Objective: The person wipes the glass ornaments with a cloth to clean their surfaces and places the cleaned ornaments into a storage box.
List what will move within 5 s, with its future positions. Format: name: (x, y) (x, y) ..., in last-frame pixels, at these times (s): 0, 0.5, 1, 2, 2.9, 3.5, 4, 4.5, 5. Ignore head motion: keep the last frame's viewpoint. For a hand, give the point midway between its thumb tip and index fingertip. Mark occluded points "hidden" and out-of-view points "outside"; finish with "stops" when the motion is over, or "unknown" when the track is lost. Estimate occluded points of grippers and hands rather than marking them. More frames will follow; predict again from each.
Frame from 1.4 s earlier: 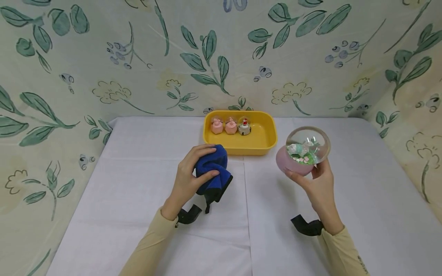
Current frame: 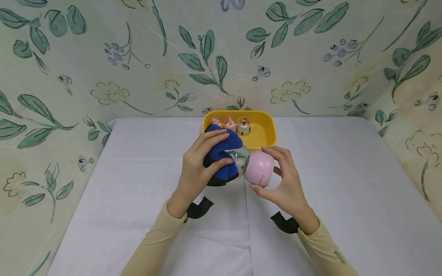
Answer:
blue cleaning cloth: (222, 155) (218, 150) (229, 153) (231, 159) (229, 162) stops
large snow globe with pink base: (247, 164) (243, 161) (248, 161) (245, 164) (239, 166) stops
left hand: (234, 149) (252, 150) (244, 161) (246, 164) (239, 171) (240, 171) (237, 169) (241, 170) (237, 168)

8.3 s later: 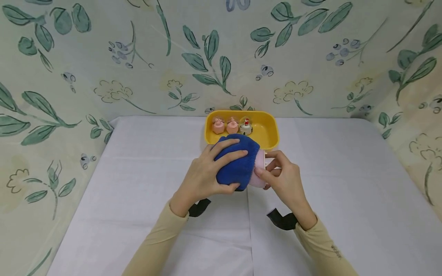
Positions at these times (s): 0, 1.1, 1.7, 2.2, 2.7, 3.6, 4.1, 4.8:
blue cleaning cloth: (236, 162) (233, 160) (230, 159) (227, 158) (231, 161) (232, 159) (236, 156) (220, 154)
large snow globe with pink base: (244, 165) (242, 163) (240, 163) (238, 162) (241, 164) (250, 170) (237, 187) (259, 172)
left hand: (246, 170) (242, 169) (238, 167) (236, 164) (241, 168) (240, 167) (243, 166) (231, 162)
right hand: (262, 164) (260, 164) (257, 170) (258, 169) (257, 169) (260, 167) (247, 179) (267, 166)

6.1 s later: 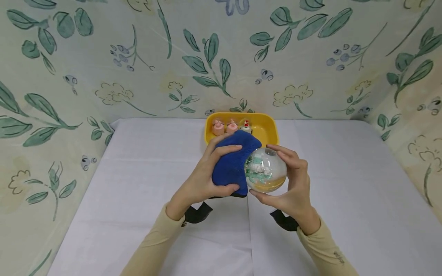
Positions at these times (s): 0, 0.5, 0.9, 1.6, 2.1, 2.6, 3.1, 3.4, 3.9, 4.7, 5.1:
large snow globe with pink base: (256, 169) (261, 165) (252, 168) (251, 166) (251, 169) (252, 164) (250, 167) (254, 165) (249, 168) (248, 165) (251, 167)
right hand: (271, 173) (270, 162) (261, 170) (259, 166) (258, 171) (258, 165) (258, 169) (261, 164) (258, 171) (260, 167) (261, 168)

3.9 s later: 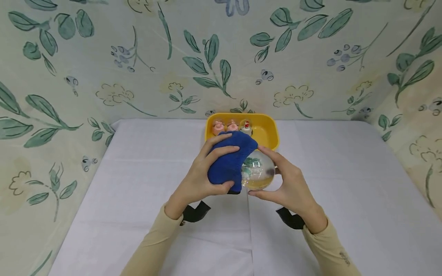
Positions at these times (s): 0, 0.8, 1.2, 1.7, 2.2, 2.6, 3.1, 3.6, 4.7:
right hand: (259, 171) (260, 168) (261, 169) (259, 169) (260, 169) (261, 164) (260, 171) (262, 162) (263, 161)

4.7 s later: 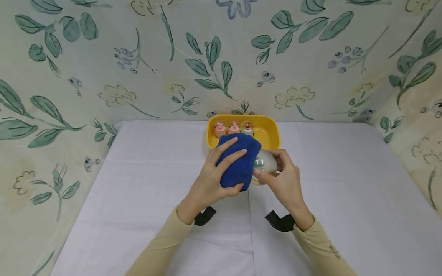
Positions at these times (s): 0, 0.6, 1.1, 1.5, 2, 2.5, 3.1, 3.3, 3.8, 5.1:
blue cleaning cloth: (238, 161) (227, 164) (236, 161) (230, 159) (233, 160) (228, 158) (229, 160) (226, 161) (219, 164) hidden
large snow globe with pink base: (256, 166) (247, 173) (254, 166) (249, 164) (252, 164) (247, 162) (253, 162) (254, 162) (261, 150) hidden
left hand: (247, 170) (238, 164) (245, 169) (241, 163) (242, 166) (239, 161) (239, 165) (235, 164) (228, 167) unknown
right hand: (264, 162) (257, 176) (262, 165) (261, 165) (261, 165) (261, 164) (260, 160) (262, 157) (269, 142) unknown

